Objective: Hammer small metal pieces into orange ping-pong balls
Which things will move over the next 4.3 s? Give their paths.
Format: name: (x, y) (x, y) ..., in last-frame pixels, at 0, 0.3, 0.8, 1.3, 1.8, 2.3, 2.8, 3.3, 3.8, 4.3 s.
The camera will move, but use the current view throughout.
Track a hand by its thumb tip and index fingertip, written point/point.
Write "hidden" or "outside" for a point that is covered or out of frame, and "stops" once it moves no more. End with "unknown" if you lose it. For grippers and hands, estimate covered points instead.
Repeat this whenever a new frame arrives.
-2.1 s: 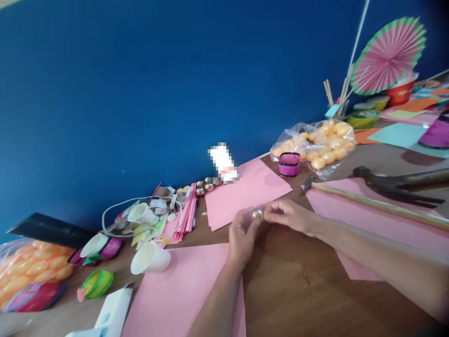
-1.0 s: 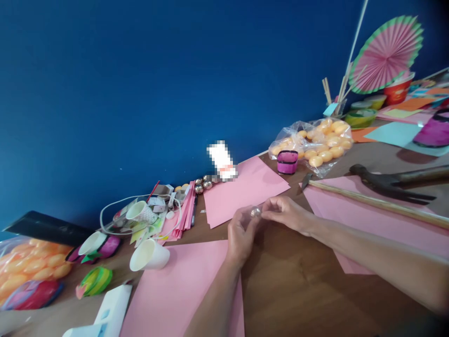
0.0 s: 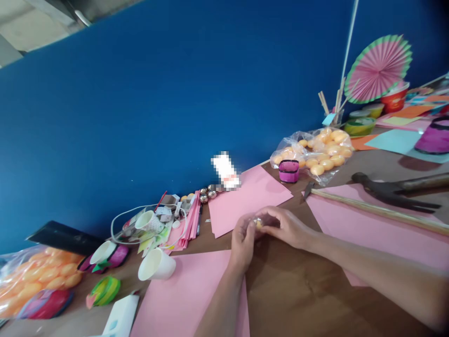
orange ping-pong ball studded with metal tacks: (258, 223) (258, 223) (257, 219) (235, 211) (243, 218) (249, 222) (250, 220) (255, 221) stops
small purple pouch with black rim: (289, 171) (289, 171) (289, 171) (289, 171) (289, 171) (320, 172) (310, 170) (289, 181) (275, 193) (276, 193)
pile of silver metal tacks: hidden hidden hidden hidden hidden hidden hidden (294, 183) (281, 194) (270, 205)
left hand: (205, 223)/(207, 215) (207, 223)/(209, 215) (206, 225)/(204, 212) (176, 219)/(184, 214) (181, 219)/(187, 217) (184, 218)/(187, 215) (187, 219)/(188, 216) (191, 221)/(194, 215) stops
right hand: (213, 230)/(208, 219) (215, 229)/(209, 217) (216, 220)/(209, 213) (200, 246)/(193, 247) (199, 234)/(194, 235) (241, 179)/(241, 171) (242, 176)/(247, 165) (233, 188)/(225, 175) (219, 195)/(209, 194) (219, 197)/(208, 196)

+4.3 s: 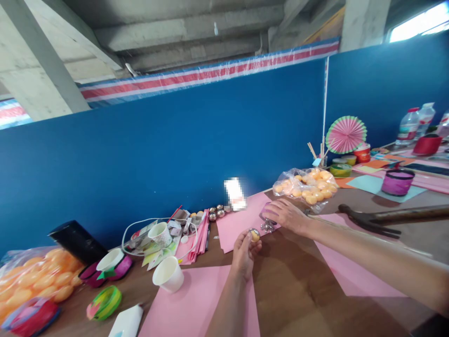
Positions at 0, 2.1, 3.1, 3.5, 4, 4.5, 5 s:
orange ping-pong ball studded with metal tacks: (254, 236) hidden (255, 236) (254, 236) (251, 213) (239, 209) (245, 234)
small purple pouch with black rim: (269, 214) (285, 202) stops
left hand: (202, 235)/(203, 231) (212, 239)/(215, 241) (209, 239)/(211, 235) (202, 235)/(202, 228) (204, 214)/(200, 207) (182, 207)/(188, 205) (191, 229)/(193, 231)
right hand: (225, 217)/(215, 216) (169, 223)/(170, 225) (223, 241)/(221, 239) (223, 239)/(220, 240) stops

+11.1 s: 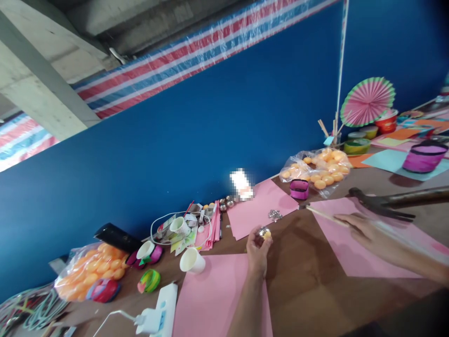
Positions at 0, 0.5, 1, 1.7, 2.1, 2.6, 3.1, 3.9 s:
small hammer with light wooden handle: hidden (327, 253) (324, 253) (323, 252) (325, 254) (326, 253) (323, 252) (322, 265)
left hand: (221, 240)/(211, 226) (223, 240)/(215, 226) (223, 239)/(215, 227) (222, 239)/(214, 228) (221, 239)/(214, 230) (217, 238)/(209, 226) (209, 236)/(207, 227) (210, 236)/(207, 225)

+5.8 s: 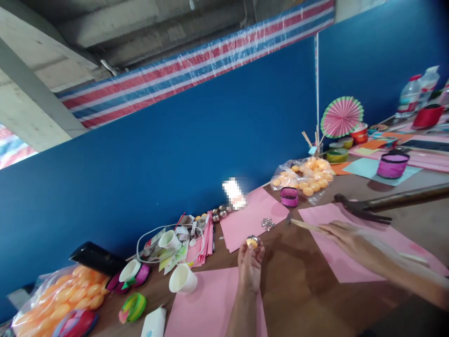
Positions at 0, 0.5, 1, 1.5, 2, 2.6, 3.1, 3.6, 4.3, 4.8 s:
left hand: (202, 246)/(202, 241) (204, 247)/(202, 241) (205, 247)/(200, 237) (204, 246)/(200, 237) (208, 246)/(201, 235) (212, 247)/(204, 235) stops

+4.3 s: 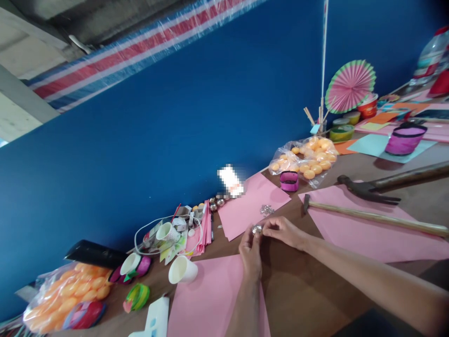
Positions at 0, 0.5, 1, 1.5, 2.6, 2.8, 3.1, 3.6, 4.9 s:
orange ping-pong ball studded with metal tacks: (257, 229) (257, 230) (256, 229) (257, 230) (256, 228) (259, 228) (263, 232) (264, 233) (267, 237)
small hammer with light wooden handle: (372, 217) (372, 217) (372, 217) (372, 217) (354, 227) (351, 228) (329, 244) (330, 246) (331, 250)
left hand: (209, 235)/(204, 223) (211, 234)/(206, 223) (209, 234)/(206, 223) (206, 233)/(207, 224) (208, 236)/(202, 225) (211, 237)/(203, 225) (217, 240)/(209, 226) (219, 240)/(210, 227) (220, 244)/(213, 230)

